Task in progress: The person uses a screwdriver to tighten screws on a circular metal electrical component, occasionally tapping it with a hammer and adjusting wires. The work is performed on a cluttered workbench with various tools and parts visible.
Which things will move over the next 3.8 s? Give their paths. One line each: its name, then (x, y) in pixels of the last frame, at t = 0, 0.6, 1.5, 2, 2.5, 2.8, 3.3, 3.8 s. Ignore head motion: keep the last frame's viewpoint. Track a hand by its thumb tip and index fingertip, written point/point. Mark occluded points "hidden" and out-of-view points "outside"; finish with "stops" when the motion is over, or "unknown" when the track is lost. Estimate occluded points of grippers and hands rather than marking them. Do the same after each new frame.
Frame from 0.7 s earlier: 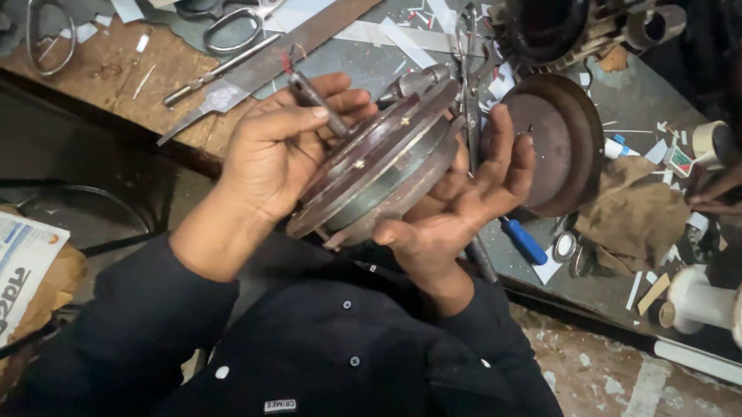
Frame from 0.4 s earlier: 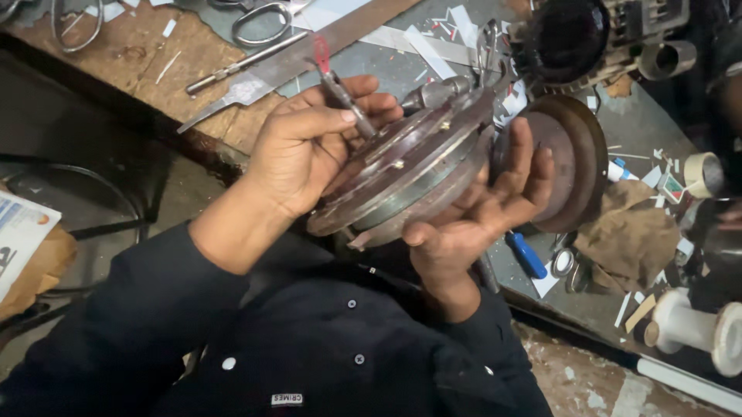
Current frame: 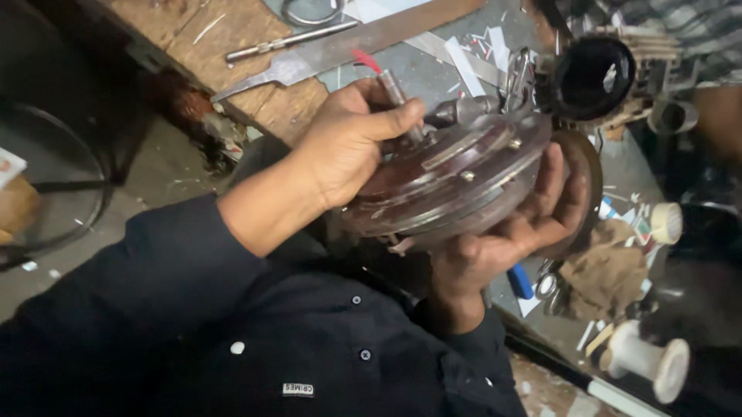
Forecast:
round metal fan motor with shaft and red wires: (446, 183) (464, 174) (468, 166) (464, 194) (466, 197) (457, 207) (441, 219) (410, 174)
left hand: (415, 108)/(406, 97) (426, 101)/(437, 81) (451, 161)/(399, 115) (461, 215)/(481, 155) (459, 210)/(475, 163) (458, 250)/(461, 184) (434, 263)/(446, 204) (389, 221)/(394, 110)
right hand: (464, 246)/(580, 177) (507, 220)/(554, 153) (429, 211)/(546, 147) (412, 230)/(520, 182) (387, 248)/(507, 177) (385, 232)/(498, 191) (371, 233)/(464, 215) (387, 247)/(519, 206)

